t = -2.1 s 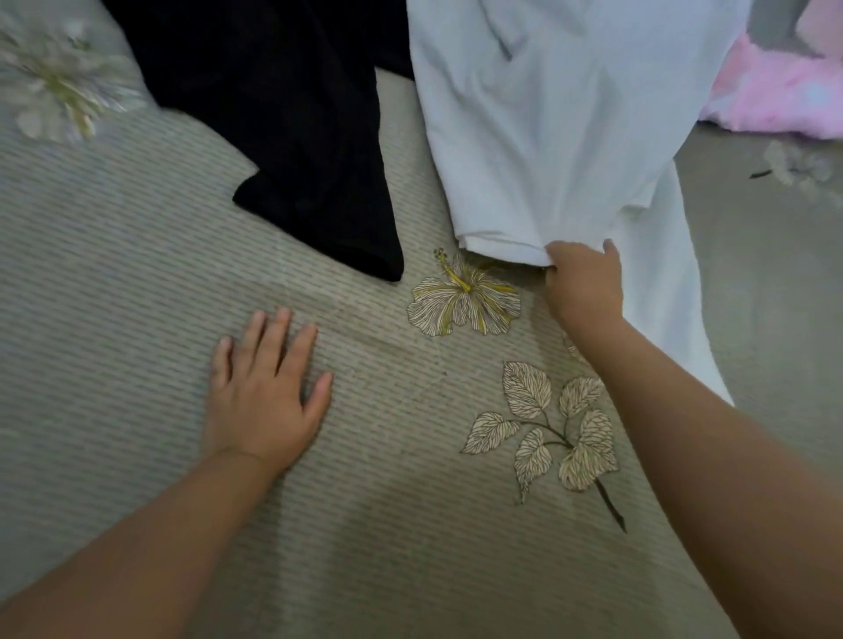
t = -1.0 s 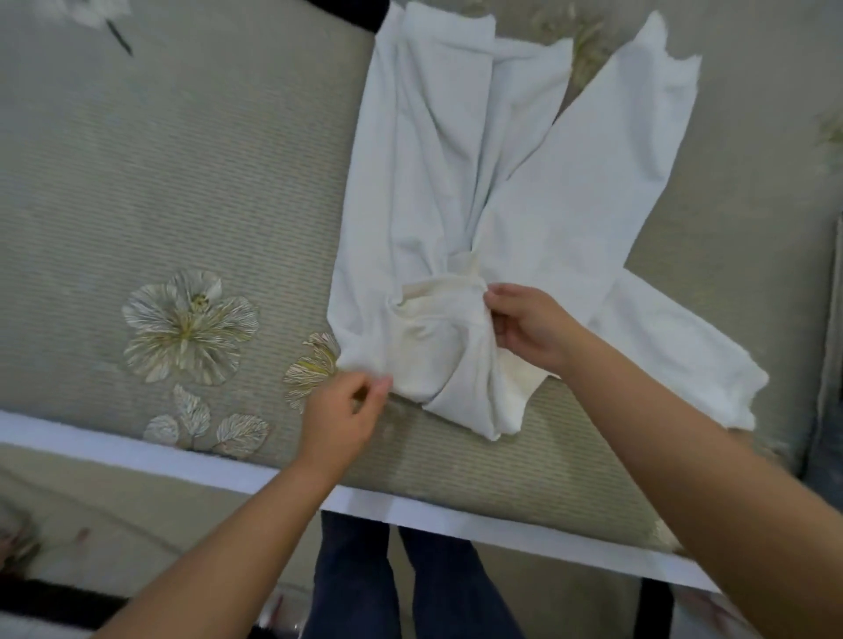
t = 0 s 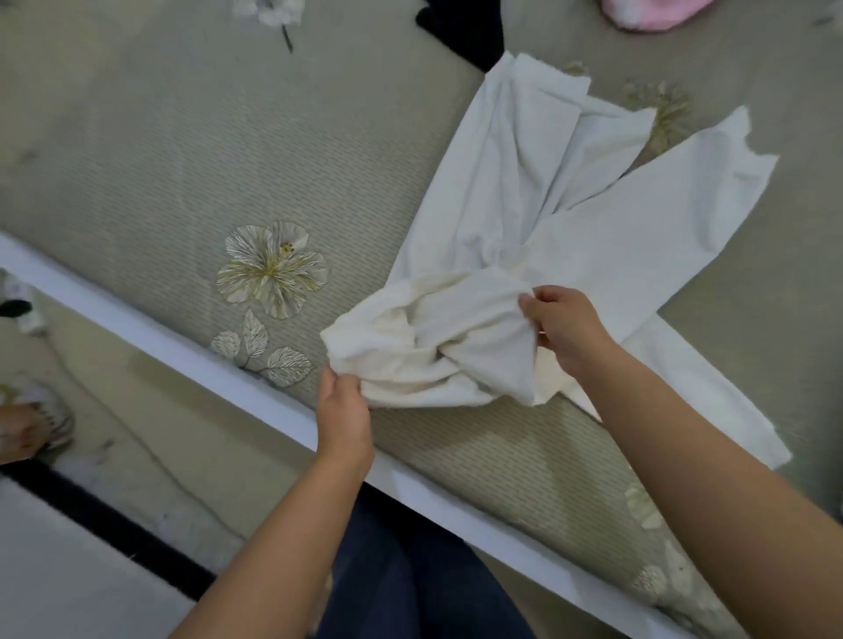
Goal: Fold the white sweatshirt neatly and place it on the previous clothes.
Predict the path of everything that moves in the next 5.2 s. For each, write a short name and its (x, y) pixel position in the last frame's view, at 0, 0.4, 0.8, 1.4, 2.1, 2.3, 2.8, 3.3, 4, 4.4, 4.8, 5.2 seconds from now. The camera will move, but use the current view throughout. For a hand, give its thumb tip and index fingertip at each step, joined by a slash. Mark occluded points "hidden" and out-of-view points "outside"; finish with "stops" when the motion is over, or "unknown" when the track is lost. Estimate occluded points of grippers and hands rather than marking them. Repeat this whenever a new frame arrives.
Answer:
white sweatshirt: (540, 264) (725, 8) hidden hidden (554, 181) (557, 160) (491, 267) (491, 267) (491, 267) (474, 261) (451, 278) (441, 275)

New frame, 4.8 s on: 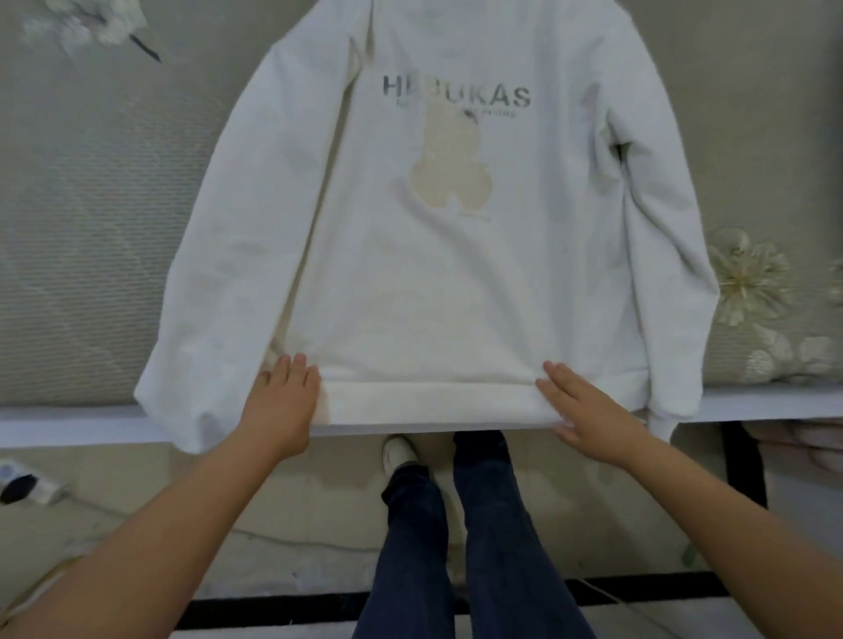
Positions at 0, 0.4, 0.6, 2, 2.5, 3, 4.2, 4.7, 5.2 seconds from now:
white sweatshirt: (448, 211) (431, 216) (422, 224) (529, 136) (461, 177) (493, 118) (566, 109) (487, 138) (466, 141)
left hand: (308, 414)/(311, 357) (481, 302)/(482, 273) (551, 247)/(537, 240) (508, 150)/(483, 134) (418, 162)/(412, 153) (612, 72)/(604, 48) (689, 12)/outside (491, 57)/(445, 67) (345, 13)/(342, 18)
right hand: (555, 419)/(537, 368) (651, 244)/(681, 219) (630, 193)/(676, 154) (684, 4)/outside (611, 175)/(609, 131) (648, 143)/(646, 141) (678, 160)/(661, 177) (587, 113)/(593, 86) (562, 42)/(574, 41)

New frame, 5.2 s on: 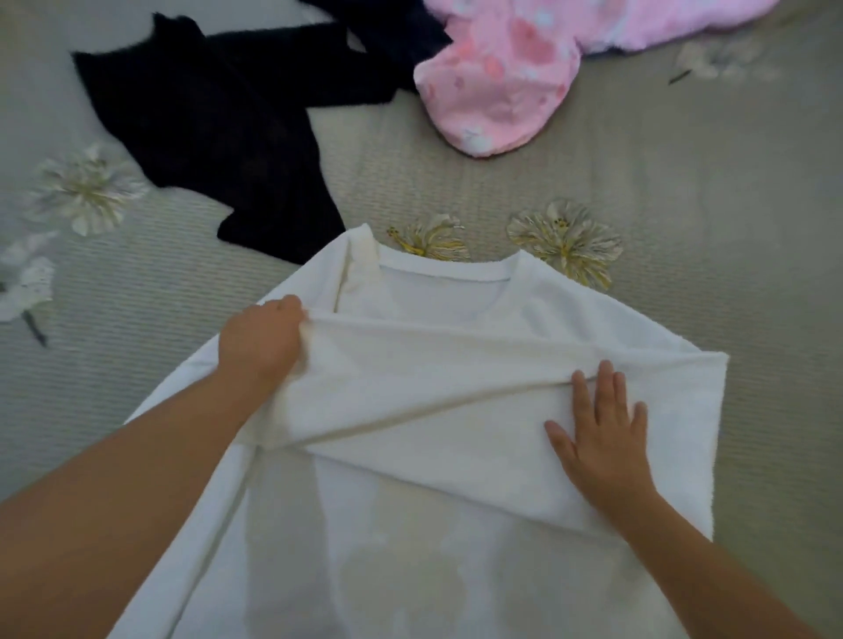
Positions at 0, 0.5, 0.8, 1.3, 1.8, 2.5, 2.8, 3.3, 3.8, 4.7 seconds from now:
white sweatshirt: (421, 481) (408, 492) (400, 496) (411, 491) (370, 562) (289, 571) (299, 587) outside (400, 519) (415, 489)
left hand: (284, 316)/(284, 313) (291, 353)/(268, 332) (265, 298)/(262, 303) (264, 331)/(221, 301) (121, 511)/(117, 528) outside outside outside (398, 520)/(400, 449) (291, 282)/(285, 292)
right hand: (555, 423)/(579, 370) (456, 431)/(480, 382) (447, 428)/(479, 416) (438, 434)/(471, 415) (451, 466)/(459, 419) outside outside outside (721, 516)/(741, 476) (638, 385)/(622, 364)

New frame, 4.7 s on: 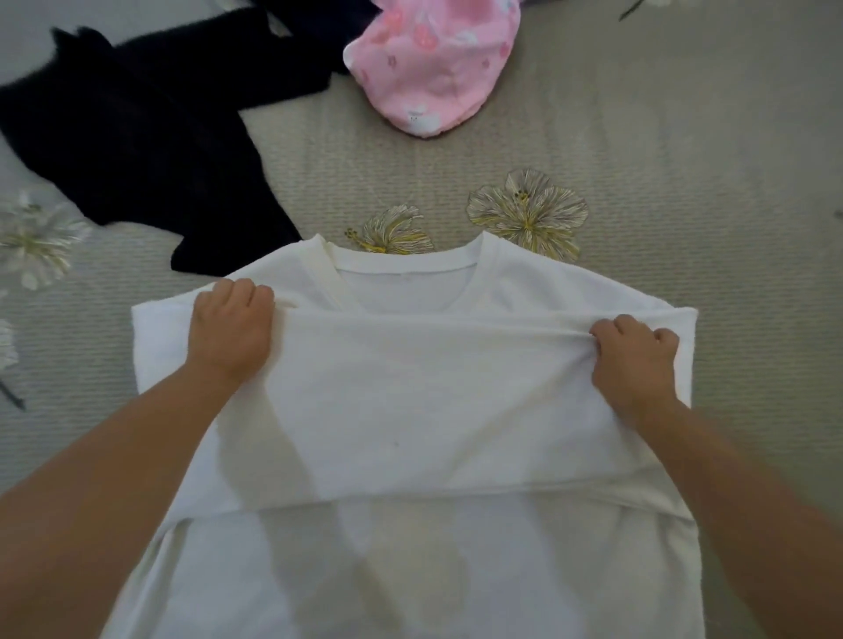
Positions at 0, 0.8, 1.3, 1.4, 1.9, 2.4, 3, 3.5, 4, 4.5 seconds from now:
white sweatshirt: (415, 481) (408, 513) (408, 513) (408, 513) (408, 513) (401, 541) (408, 629) (416, 598) (430, 507) (418, 486)
left hand: (252, 310)/(250, 318) (214, 433)/(180, 397) outside/(277, 584) outside outside outside outside outside (85, 513)/(117, 442) (166, 326)/(165, 297)
right hand: (614, 352)/(598, 332) (420, 428)/(445, 384) (413, 599)/(430, 532) outside outside outside outside outside (702, 522)/(661, 459) (647, 345)/(648, 280)

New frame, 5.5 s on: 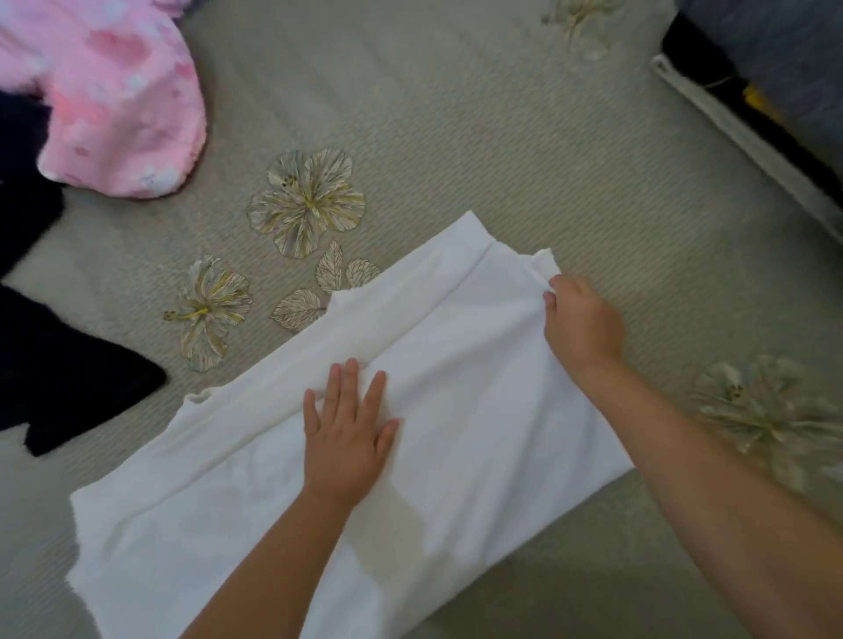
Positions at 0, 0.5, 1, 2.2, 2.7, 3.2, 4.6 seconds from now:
white sweatshirt: (369, 448) (447, 427) (431, 440) (234, 570) (240, 576) outside hidden
left hand: (402, 408)/(375, 395) (495, 286)/(519, 244) (505, 277)/(516, 276) (89, 631)/(109, 615) outside/(177, 591) outside unknown
right hand: (553, 290)/(558, 283) (642, 404)/(637, 408) (613, 411)/(620, 412) outside outside outside unknown

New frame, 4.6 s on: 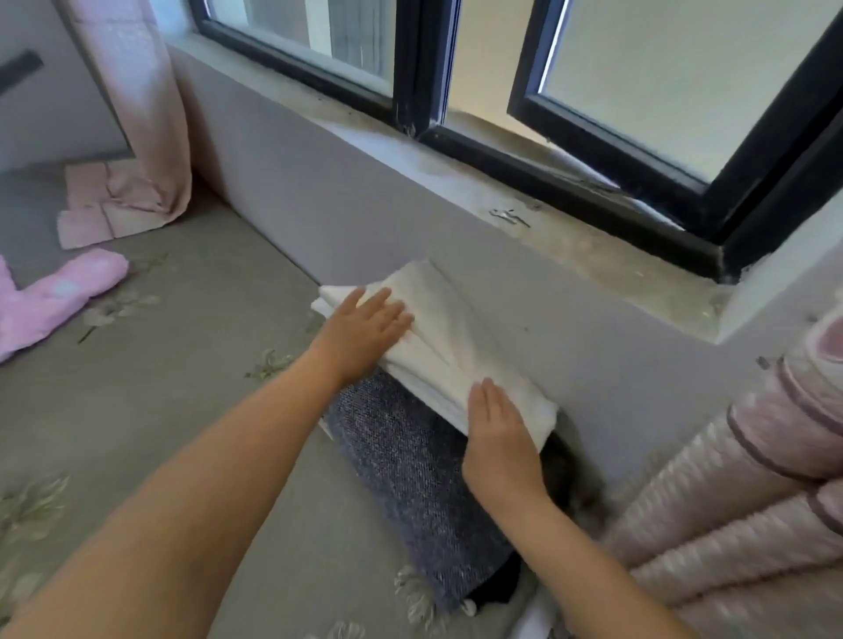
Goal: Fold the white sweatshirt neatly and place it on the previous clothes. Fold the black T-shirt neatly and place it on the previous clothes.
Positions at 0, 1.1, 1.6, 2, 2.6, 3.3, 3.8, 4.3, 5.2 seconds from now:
white sweatshirt: (441, 349) (425, 407) (425, 407) hidden hidden hidden hidden hidden hidden
left hand: (377, 334)/(410, 302) (184, 620)/(178, 573) unknown
right hand: (477, 431)/(476, 371) (277, 583)/(255, 539) unknown

